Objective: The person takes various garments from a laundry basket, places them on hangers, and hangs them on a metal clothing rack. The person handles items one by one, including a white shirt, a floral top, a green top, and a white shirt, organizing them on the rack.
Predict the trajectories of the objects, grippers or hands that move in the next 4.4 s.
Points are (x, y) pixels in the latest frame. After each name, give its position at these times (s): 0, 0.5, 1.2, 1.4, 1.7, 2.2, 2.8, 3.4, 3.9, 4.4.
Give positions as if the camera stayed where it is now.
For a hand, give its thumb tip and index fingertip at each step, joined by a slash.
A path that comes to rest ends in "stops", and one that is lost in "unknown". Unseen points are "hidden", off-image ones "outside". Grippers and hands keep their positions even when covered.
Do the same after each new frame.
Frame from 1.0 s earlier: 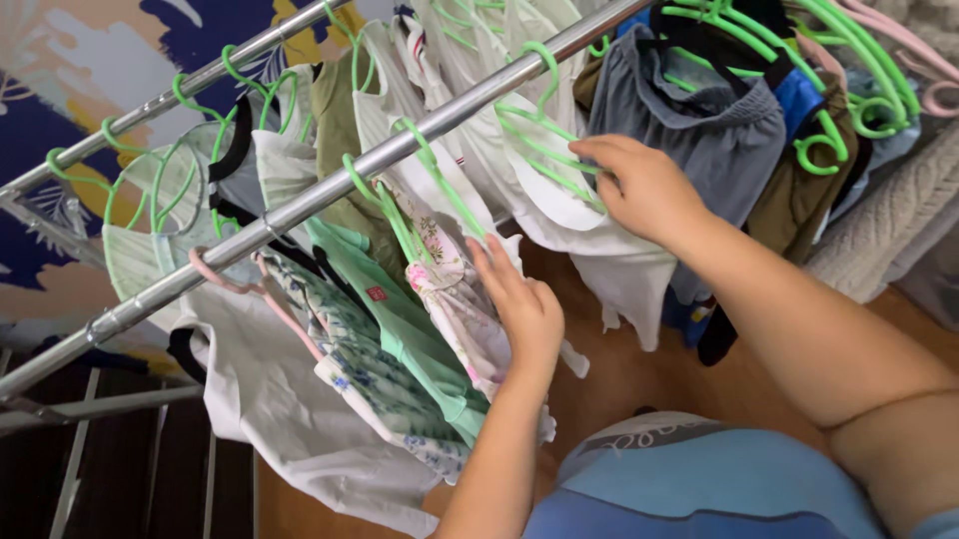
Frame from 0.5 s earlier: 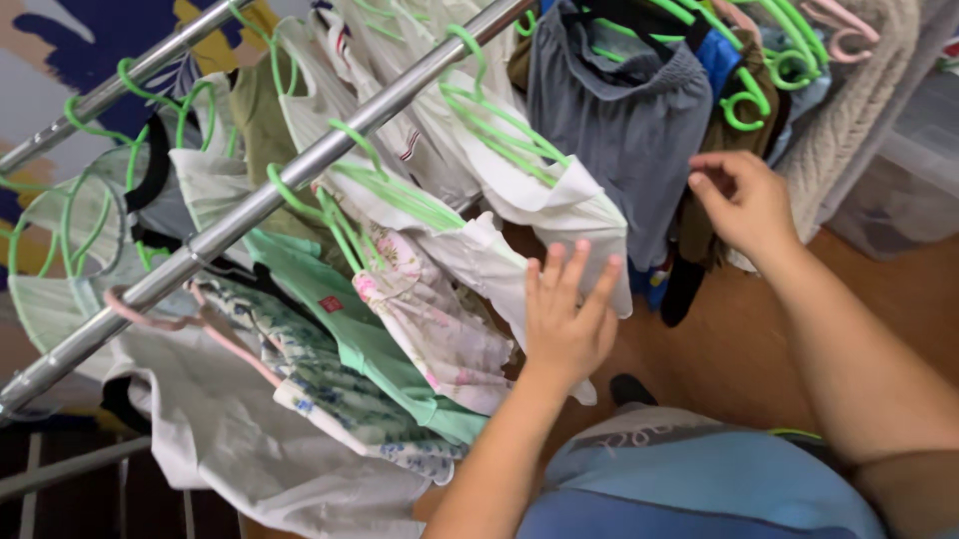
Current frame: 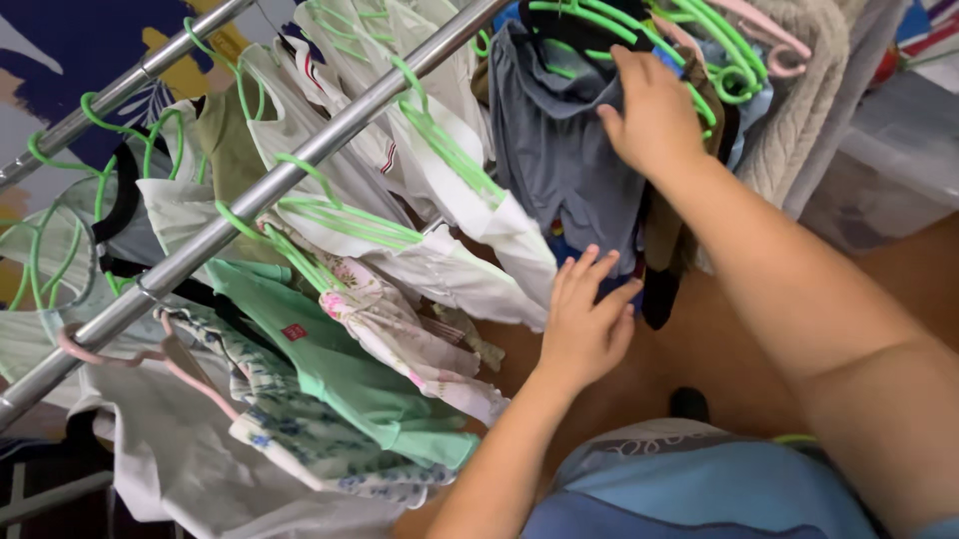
grey-blue shorts on green hanger: (569, 150) (617, 131) (689, 182) (683, 152) (621, 143) (598, 117) (596, 123) (609, 151) stops
bunch of green and pink hangers with clothes: (719, 67) (719, 67) (719, 67) (719, 67) (719, 67) (680, 46) (662, 70) (701, 95) stops
left hand: (625, 309)/(635, 285) (625, 213)/(616, 193) (623, 138)/(595, 126) (607, 100)/(590, 76) (593, 119)/(577, 97) (634, 117)/(572, 94) (659, 130)/(566, 109) (697, 281)/(657, 236) (648, 342)/(596, 271) (550, 440)/(508, 350)
right hand: (604, 113)/(618, 52) (646, 100)/(645, 91) (693, 156)/(692, 140) (667, 79)/(673, 57) (607, 89)/(604, 78) (711, 72)/(731, 25) (680, 156)/(711, 85) (760, 171)/(788, 127) (721, 232)/(728, 199) (598, 331)/(595, 277)

